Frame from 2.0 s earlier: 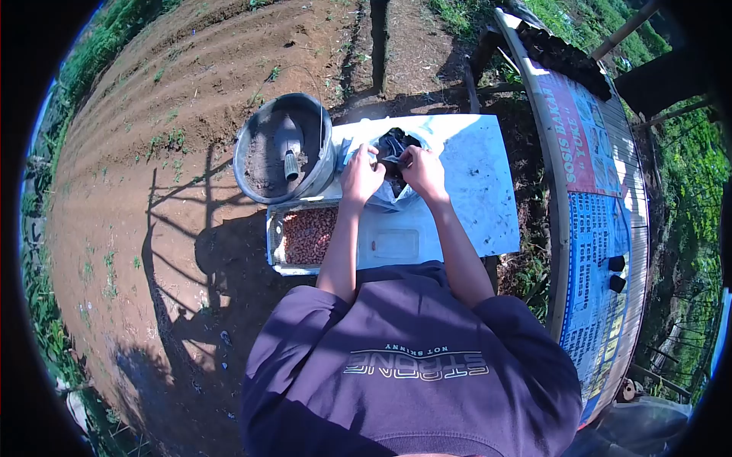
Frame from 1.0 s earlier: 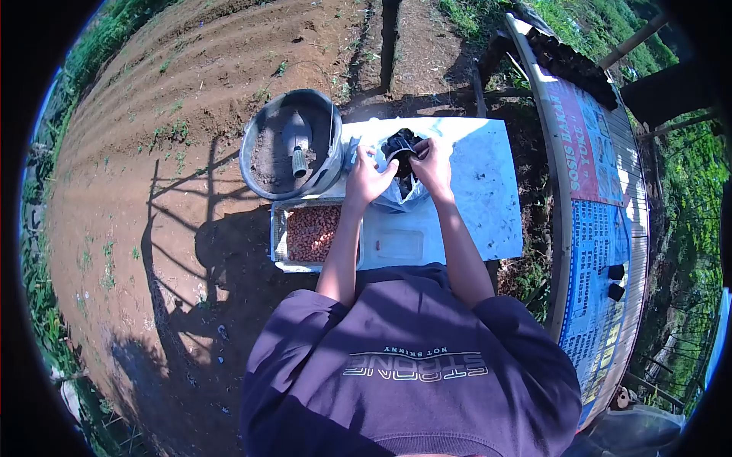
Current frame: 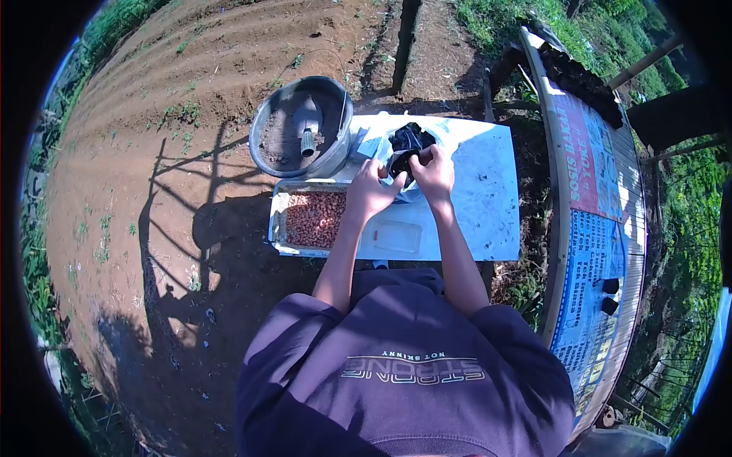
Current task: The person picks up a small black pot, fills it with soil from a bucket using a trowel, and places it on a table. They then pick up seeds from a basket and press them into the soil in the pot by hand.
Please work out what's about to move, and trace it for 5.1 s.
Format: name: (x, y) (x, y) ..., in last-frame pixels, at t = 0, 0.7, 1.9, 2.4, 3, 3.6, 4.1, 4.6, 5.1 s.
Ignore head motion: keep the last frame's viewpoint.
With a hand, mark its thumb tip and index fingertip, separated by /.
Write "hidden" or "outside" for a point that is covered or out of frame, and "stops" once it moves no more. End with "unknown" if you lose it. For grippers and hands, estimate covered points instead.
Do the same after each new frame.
small black plastic pot: (400, 168) (366, 219) (263, 136) (269, 124) (275, 123) (256, 127) (260, 126) (255, 132) (265, 132)
metal garden trowel: (308, 123) (308, 123) (308, 123) (308, 123) (312, 115) (288, 119) (312, 115) (285, 135) (307, 116)
left hand: (400, 177)/(381, 176) (350, 220)/(338, 222) (255, 145)/(258, 138) (261, 131)/(261, 126) (270, 130)/(269, 126) (248, 134)/(246, 130) (251, 132)/(249, 129) (247, 137)/(245, 134) (256, 137)/(255, 134)
right hand: (413, 157)/(422, 158) (377, 213)/(383, 207) (272, 132)/(280, 133) (272, 127)/(287, 124) (315, 128)/(324, 117) (295, 131)/(296, 119) (320, 125)/(322, 122) (287, 143)/(294, 139) (312, 130)/(317, 124)

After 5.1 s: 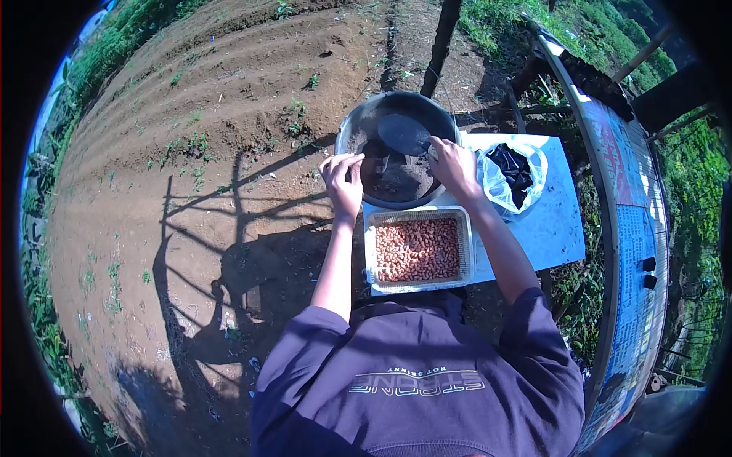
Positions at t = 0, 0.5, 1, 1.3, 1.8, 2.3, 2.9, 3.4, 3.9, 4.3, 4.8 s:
metal garden trowel: (409, 137) (425, 153) (419, 137) (419, 128) (414, 132) (415, 146) (417, 145) (425, 130) (415, 150) (416, 146) (421, 131)
left hand: (361, 161)/(361, 157) (369, 155)/(370, 149) (368, 147)/(369, 140) (374, 151)/(374, 147) (365, 157)/(368, 150) (370, 159)/(371, 154) (371, 158)/(371, 153) (371, 156)/(371, 154) (370, 155)/(369, 152) stops
right hand: (430, 154)/(433, 147) (442, 154)/(444, 146) (434, 150)/(440, 141) (442, 142)/(447, 130) (448, 142)/(449, 126) (452, 151)/(448, 134) (448, 142)/(444, 126) (452, 129)/(452, 115) (428, 156)/(429, 146) (433, 155)/(437, 142) (451, 140)/(455, 125)

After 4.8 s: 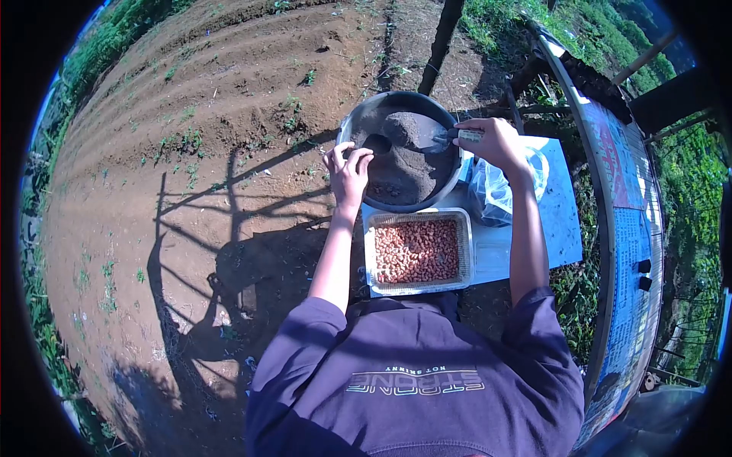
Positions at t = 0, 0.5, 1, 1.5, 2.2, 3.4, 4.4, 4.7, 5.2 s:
metal garden trowel: (426, 134) (414, 146) (417, 143) (429, 138) (416, 149) (419, 143) (429, 132) (434, 151) (419, 146)
right hand: (457, 144)/(460, 129) (448, 148)/(446, 130) (442, 139)/(439, 123) (458, 140)/(456, 123) (431, 157)/(435, 146) (451, 149)/(448, 132) (457, 132)/(455, 119) (450, 148)/(452, 143) (435, 161)/(440, 147)

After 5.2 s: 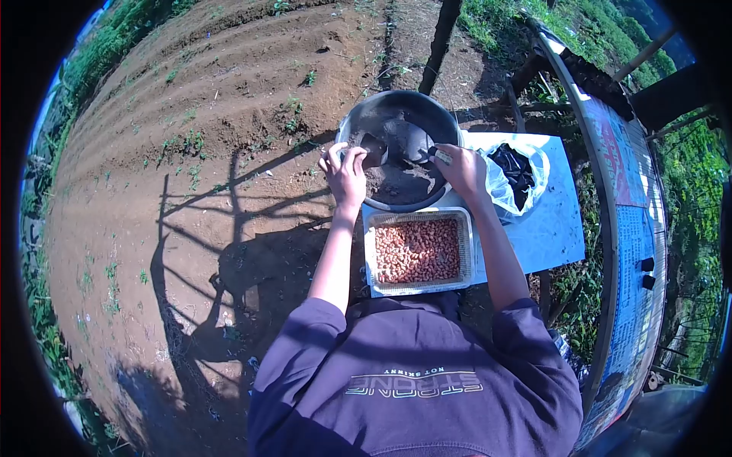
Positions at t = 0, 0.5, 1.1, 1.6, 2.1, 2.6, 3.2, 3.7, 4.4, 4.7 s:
right hand: (434, 160)/(438, 146) (432, 151)/(436, 138) (450, 148)/(447, 132) (447, 142)/(444, 126) (455, 136)/(452, 121) (427, 162)/(428, 151) (446, 148)/(449, 135) (450, 149)/(449, 132) (432, 142)/(431, 126) (453, 137)/(454, 124)

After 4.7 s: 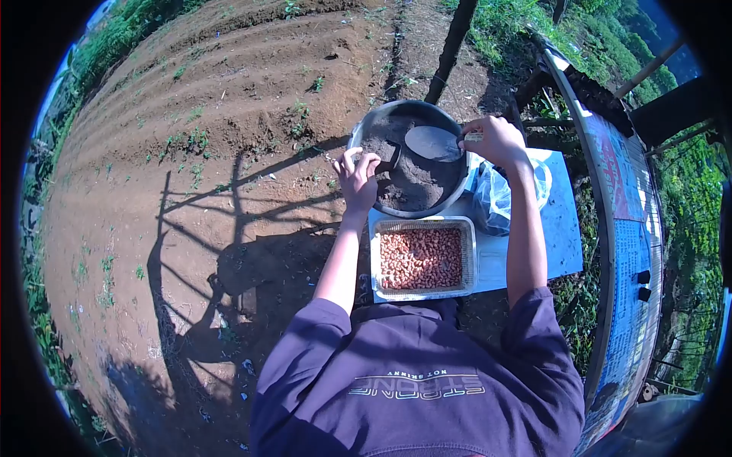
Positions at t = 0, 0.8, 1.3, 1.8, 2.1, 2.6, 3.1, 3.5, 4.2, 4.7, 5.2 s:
metal garden trowel: (438, 143) (422, 134) (422, 134) (422, 134) (422, 134) (422, 134) (422, 134) (422, 148) (420, 143) (429, 136) (427, 145)
left hand: (377, 160)/(375, 159) (374, 153)/(367, 154) (371, 151)/(365, 155) (367, 144)/(360, 148) (369, 160)/(362, 164) (369, 151)/(363, 155) stops
right hand: (465, 148)/(466, 136) (395, 152)/(404, 162) (403, 154)/(407, 155) (395, 145)/(399, 142) (397, 161)/(403, 159) (397, 156)/(402, 156) (397, 154)/(404, 156) (426, 171)/(436, 167) (428, 159)/(436, 158) (453, 149)/(458, 141) (452, 153)/(457, 145)

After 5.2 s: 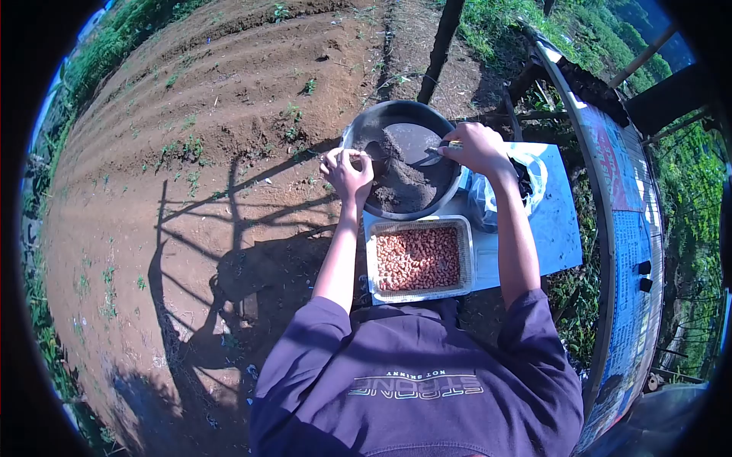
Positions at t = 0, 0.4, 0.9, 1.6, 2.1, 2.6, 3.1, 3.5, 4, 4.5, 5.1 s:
small black plastic pot: (375, 159) (375, 159) (378, 158) (381, 164) (386, 166) (417, 169) (499, 199) (554, 226) (557, 237) (562, 226) (566, 201)
left hand: (363, 156)/(356, 155) (362, 155)/(355, 155) (361, 155)/(355, 155) (365, 165)/(361, 166) (367, 164)/(361, 165) (401, 169)/(395, 172) (486, 197)/(482, 197) (545, 226)/(541, 226) (551, 236)/(548, 234) (558, 225)/(554, 225) (561, 199)/(557, 200)
right hand: (443, 153)/(448, 144) (443, 153)/(446, 143) (415, 161)/(425, 159) (391, 164)/(396, 164) (399, 163)/(406, 166) (432, 167)/(438, 169) (512, 201)/(513, 201) (565, 226)/(561, 226) (566, 241)/(566, 240) (568, 226)/(567, 228) (572, 202)/(572, 204)

